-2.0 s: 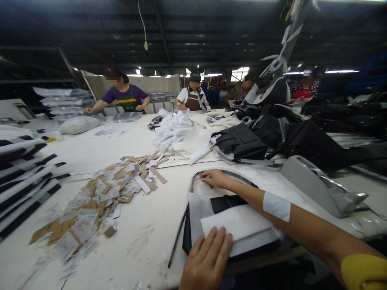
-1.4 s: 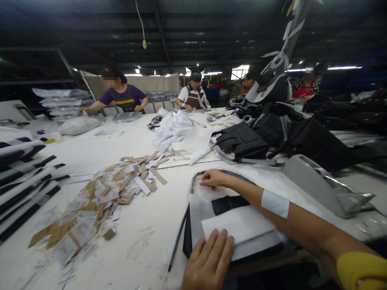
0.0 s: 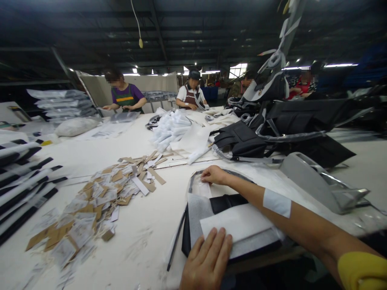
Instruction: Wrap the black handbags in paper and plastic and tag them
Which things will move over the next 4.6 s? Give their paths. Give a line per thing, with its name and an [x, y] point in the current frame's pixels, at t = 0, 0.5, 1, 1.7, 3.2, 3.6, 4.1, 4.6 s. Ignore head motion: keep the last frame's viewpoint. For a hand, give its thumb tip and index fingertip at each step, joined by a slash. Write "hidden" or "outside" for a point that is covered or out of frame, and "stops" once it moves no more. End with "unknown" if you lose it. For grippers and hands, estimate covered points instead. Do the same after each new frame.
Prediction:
thin white wrapping strip: [204, 187] [201, 182] [207, 187] [212, 211] [231, 284] [216, 217] [231, 286] [230, 286]
left hand: [220, 256]/[232, 238] [217, 251]/[229, 234] [219, 253]/[229, 234] [219, 255]/[227, 234] [218, 264]/[227, 248] [219, 264]/[228, 248] [216, 262]/[228, 248] [215, 261]/[227, 246]
right hand: [200, 182]/[200, 181] [200, 170]/[198, 170] [204, 181]/[201, 181] [218, 223]/[212, 225] outside/[239, 288] outside [213, 204]/[210, 204] [210, 204]/[206, 205]

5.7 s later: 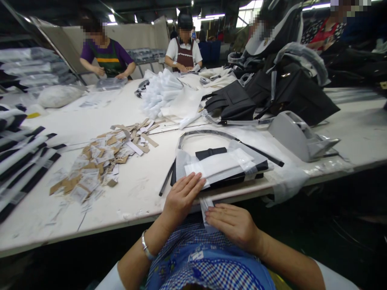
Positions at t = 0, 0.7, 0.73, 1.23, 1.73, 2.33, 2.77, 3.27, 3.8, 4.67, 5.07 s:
black handbag with white padding: [218, 168] [218, 168] [218, 168] [218, 168] [218, 168] [218, 168] [218, 168] [218, 168] [218, 168] [200, 170] [202, 171]
thin white wrapping strip: [207, 213] [199, 181] [199, 180] [199, 177] [200, 178] [200, 176] [200, 177] [201, 178] [202, 180] hidden hidden
right hand: [215, 225]/[206, 222] [206, 175]/[198, 177] [205, 175]/[198, 176] [199, 172]/[201, 168] [233, 146]/[232, 144] [302, 126]/[307, 132] unknown

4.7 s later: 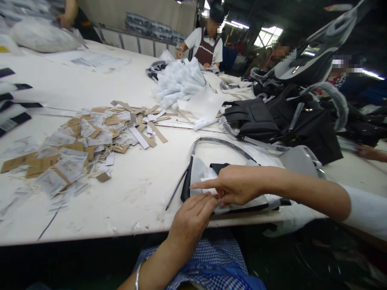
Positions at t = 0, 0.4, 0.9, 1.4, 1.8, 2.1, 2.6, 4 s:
black handbag with white padding: [227, 192] [229, 194] [234, 195] [234, 188] [232, 187] [233, 188] [232, 189] [232, 193]
left hand: [214, 210]/[220, 200] [213, 211]/[220, 201] [213, 211]/[220, 200] [213, 210]/[221, 201] [214, 208]/[223, 199] [213, 210]/[223, 200] [215, 211]/[224, 201] [221, 213]/[227, 206]
right hand: [224, 204]/[192, 188] [220, 200]/[191, 185] [218, 201]/[191, 184] [215, 187]/[195, 177] [210, 185]/[193, 178] [207, 177]/[195, 165] [214, 189]/[203, 159] [210, 177]/[204, 161]

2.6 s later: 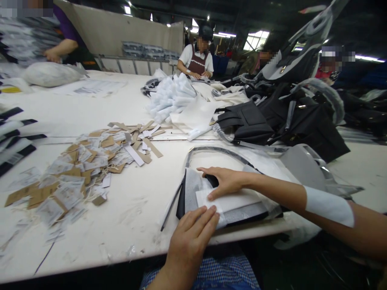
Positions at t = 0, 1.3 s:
black handbag with white padding: [227, 201] [233, 209]
right hand: [210, 202]/[198, 171] [206, 190]/[199, 172]

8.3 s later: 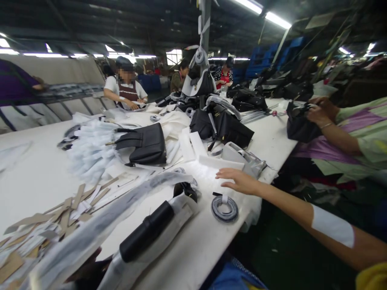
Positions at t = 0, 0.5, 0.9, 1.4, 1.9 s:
black handbag with white padding: hidden hidden hidden [147, 257] outside
coiled strap in plastic: [224, 209] [224, 209] [224, 209] [214, 217] [211, 218]
right hand: [221, 185]/[214, 179] [218, 156]/[215, 148] [219, 198]/[219, 197] [233, 221]/[215, 223] [207, 232]/[213, 224]

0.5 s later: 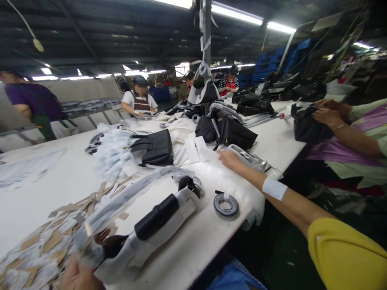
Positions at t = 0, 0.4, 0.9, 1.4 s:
black handbag with white padding: hidden hidden [154, 228] [151, 242]
coiled strap in plastic: [226, 205] [226, 205] [216, 212] [212, 211]
right hand: [219, 155]/[216, 148] [218, 191]/[219, 191] [233, 214]/[216, 216] [207, 222]/[213, 216]

